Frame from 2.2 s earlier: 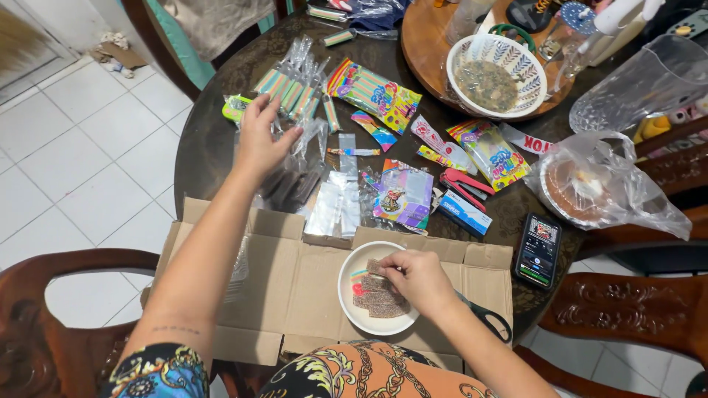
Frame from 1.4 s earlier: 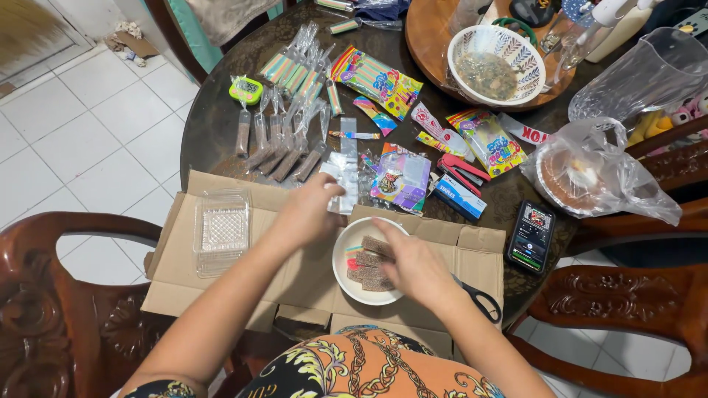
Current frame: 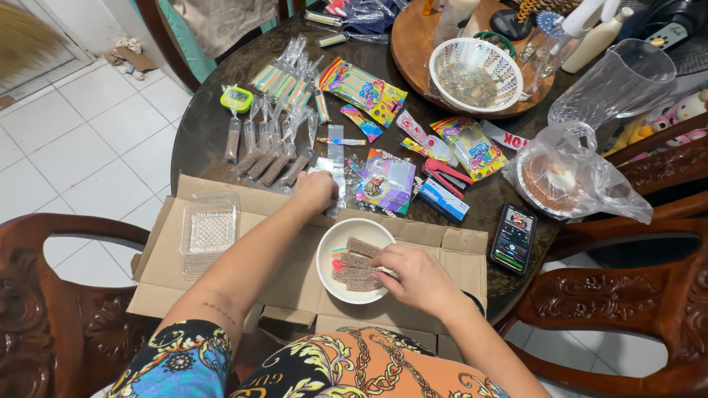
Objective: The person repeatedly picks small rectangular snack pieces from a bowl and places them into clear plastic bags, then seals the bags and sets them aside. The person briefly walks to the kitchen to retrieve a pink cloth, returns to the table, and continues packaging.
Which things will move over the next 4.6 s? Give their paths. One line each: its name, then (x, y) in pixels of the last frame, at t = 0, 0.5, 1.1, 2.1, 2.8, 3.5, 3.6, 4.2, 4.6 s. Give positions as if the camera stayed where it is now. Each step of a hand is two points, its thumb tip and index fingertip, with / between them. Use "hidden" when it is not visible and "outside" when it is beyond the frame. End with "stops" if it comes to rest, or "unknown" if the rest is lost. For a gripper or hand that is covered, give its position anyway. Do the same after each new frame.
small clear plastic bag: (325, 172) (328, 177) (360, 170) (313, 187) (272, 207) hidden hidden hidden hidden
left hand: (330, 203)/(334, 200) (333, 191)/(333, 191) (343, 159)/(349, 163) (285, 194)/(290, 181) (274, 226)/(271, 221) outside outside outside outside
right hand: (375, 277)/(376, 266) (378, 275)/(380, 263) (377, 200)/(382, 161) (359, 203)/(358, 189) (352, 246)/(354, 209) outside outside outside outside

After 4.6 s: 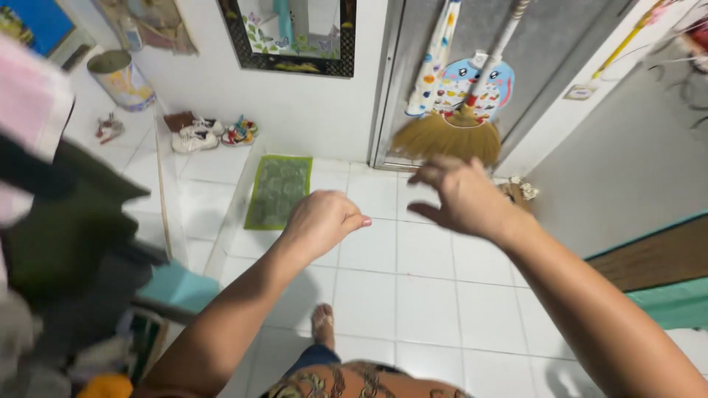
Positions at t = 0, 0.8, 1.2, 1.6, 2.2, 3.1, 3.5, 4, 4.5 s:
pink cloth: hidden hidden hidden hidden (545, 36) (545, 36) (545, 36) (546, 57) (531, 27)
gray metal door: (487, 77) (487, 77) outside outside (636, 135) stops
left hand: (368, 223)/(342, 231) outside outside outside (440, 30)/(460, 8) (523, 38)/(526, 27) (510, 35)/(512, 29) (507, 52)/(504, 56) (526, 56)/(530, 64)
right hand: (411, 216)/(412, 190) (408, 8)/outside (406, 7)/outside (419, 4)/outside (514, 63)/(574, 50) (527, 62)/(530, 66) (533, 66)/(523, 79) (550, 89)/(547, 91) (536, 71)/(521, 72)

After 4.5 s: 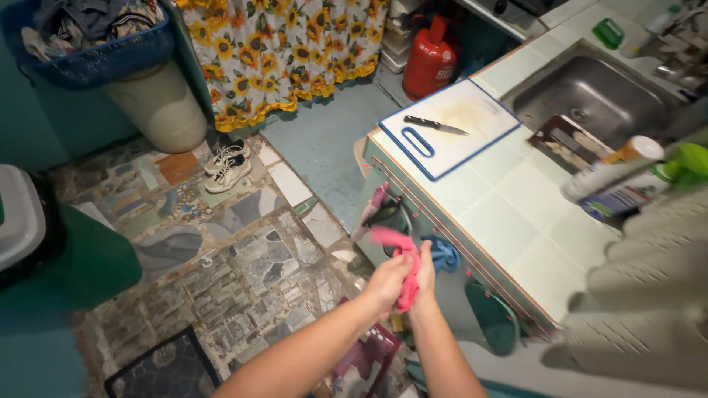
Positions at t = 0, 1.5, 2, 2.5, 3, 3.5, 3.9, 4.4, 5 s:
pink cloth: (406, 269) outside hidden hidden hidden hidden outside outside hidden
gray metal door: outside outside outside outside outside outside outside outside (320, 167)
left hand: (407, 256)/(420, 257) outside outside unknown
right hand: (426, 240)/(400, 242) outside outside unknown

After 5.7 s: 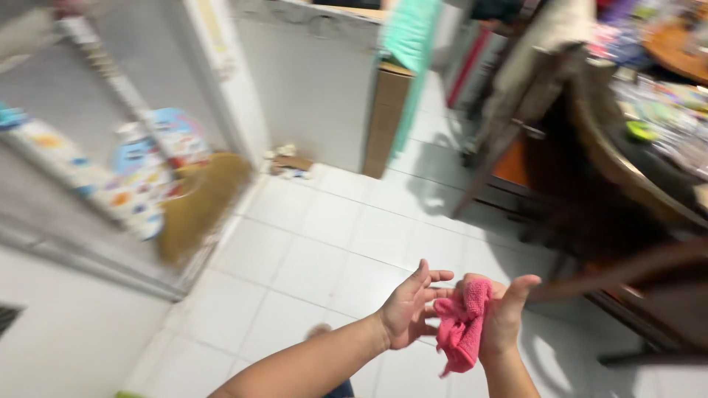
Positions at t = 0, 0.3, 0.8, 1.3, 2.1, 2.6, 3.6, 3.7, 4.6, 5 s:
pink cloth: (461, 323) (537, 317) outside outside outside outside outside stops
left hand: (423, 261)/(454, 277) (546, 296)/(550, 296) outside outside outside outside (677, 235)/(665, 251) (701, 247)/(697, 266) (674, 119)/(649, 100) (699, 103)/(682, 83)
right hand: (527, 280)/(471, 301) (589, 285)/(552, 272) outside outside outside outside (653, 108)/(642, 95) (641, 112)/(631, 104) (638, 123)/(634, 119) outside

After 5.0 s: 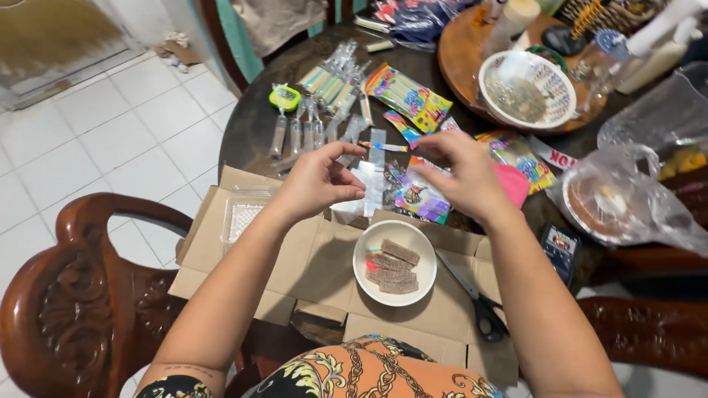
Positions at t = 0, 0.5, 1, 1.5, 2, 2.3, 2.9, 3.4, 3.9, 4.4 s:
small clear plastic bag: (356, 193) (350, 222) (341, 239) (336, 243) (336, 246) (337, 249) (335, 252) stops
brown rectangular snack piece: hidden (386, 251) (391, 255) (395, 253) (397, 250) (394, 249) (393, 250) (393, 249) (401, 245) (399, 233)
left hand: (358, 194)/(361, 157) (363, 218)/(359, 175) (358, 231)/(355, 193) (353, 233)/(353, 204) (351, 235)/(351, 208) (353, 238)/(353, 211) (353, 243)/(352, 217) (353, 245)/(353, 218) (357, 250)/(361, 219) (352, 253)/(366, 219)
right hand: (415, 173)/(420, 151) (395, 265)/(401, 258) (402, 268)/(404, 267) (404, 271)/(409, 255) (399, 270)/(398, 263) (393, 274)/(397, 262) (396, 267)/(402, 260) (392, 264)/(394, 258) (412, 253)/(411, 244) (409, 238)/(404, 231)

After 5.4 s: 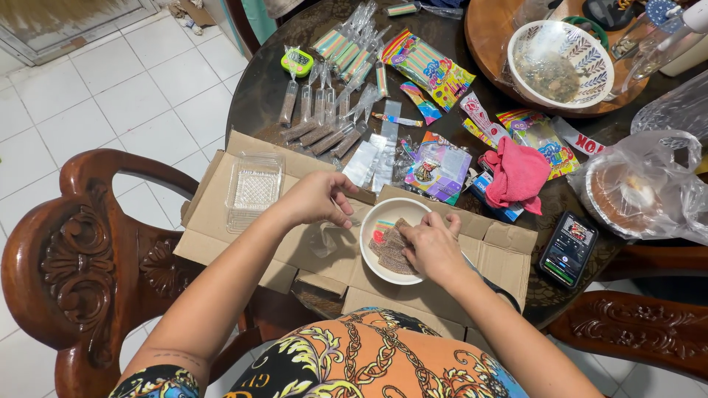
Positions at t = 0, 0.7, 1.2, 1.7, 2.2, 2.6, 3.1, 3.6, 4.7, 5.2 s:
small clear plastic bag: (327, 235) (328, 237) (379, 235) (382, 236) (384, 236) (388, 235) (385, 225) (376, 225) (341, 228) (348, 228)
brown rectangular snack piece: (404, 228) (404, 227) (403, 220) (404, 222) (403, 222) (404, 221) (405, 217) (421, 215) (399, 223) (403, 227)
left hand: (345, 230)/(355, 194) (351, 233)/(363, 200) (365, 237)/(383, 203) (365, 239)/(386, 206) (366, 240)/(389, 208) (372, 238)/(396, 209) (388, 218)/(393, 194) (381, 219)/(385, 193) (362, 212)/(359, 208) (365, 214)/(366, 209)
right hand: (406, 253)/(401, 233) (406, 245)/(406, 233) (415, 227)/(413, 215) (417, 228)/(413, 217) (416, 230)/(412, 219) (418, 229)/(414, 218) (419, 226)/(416, 213) (437, 218)/(431, 212) (407, 240)/(403, 231) (418, 230)/(412, 223)

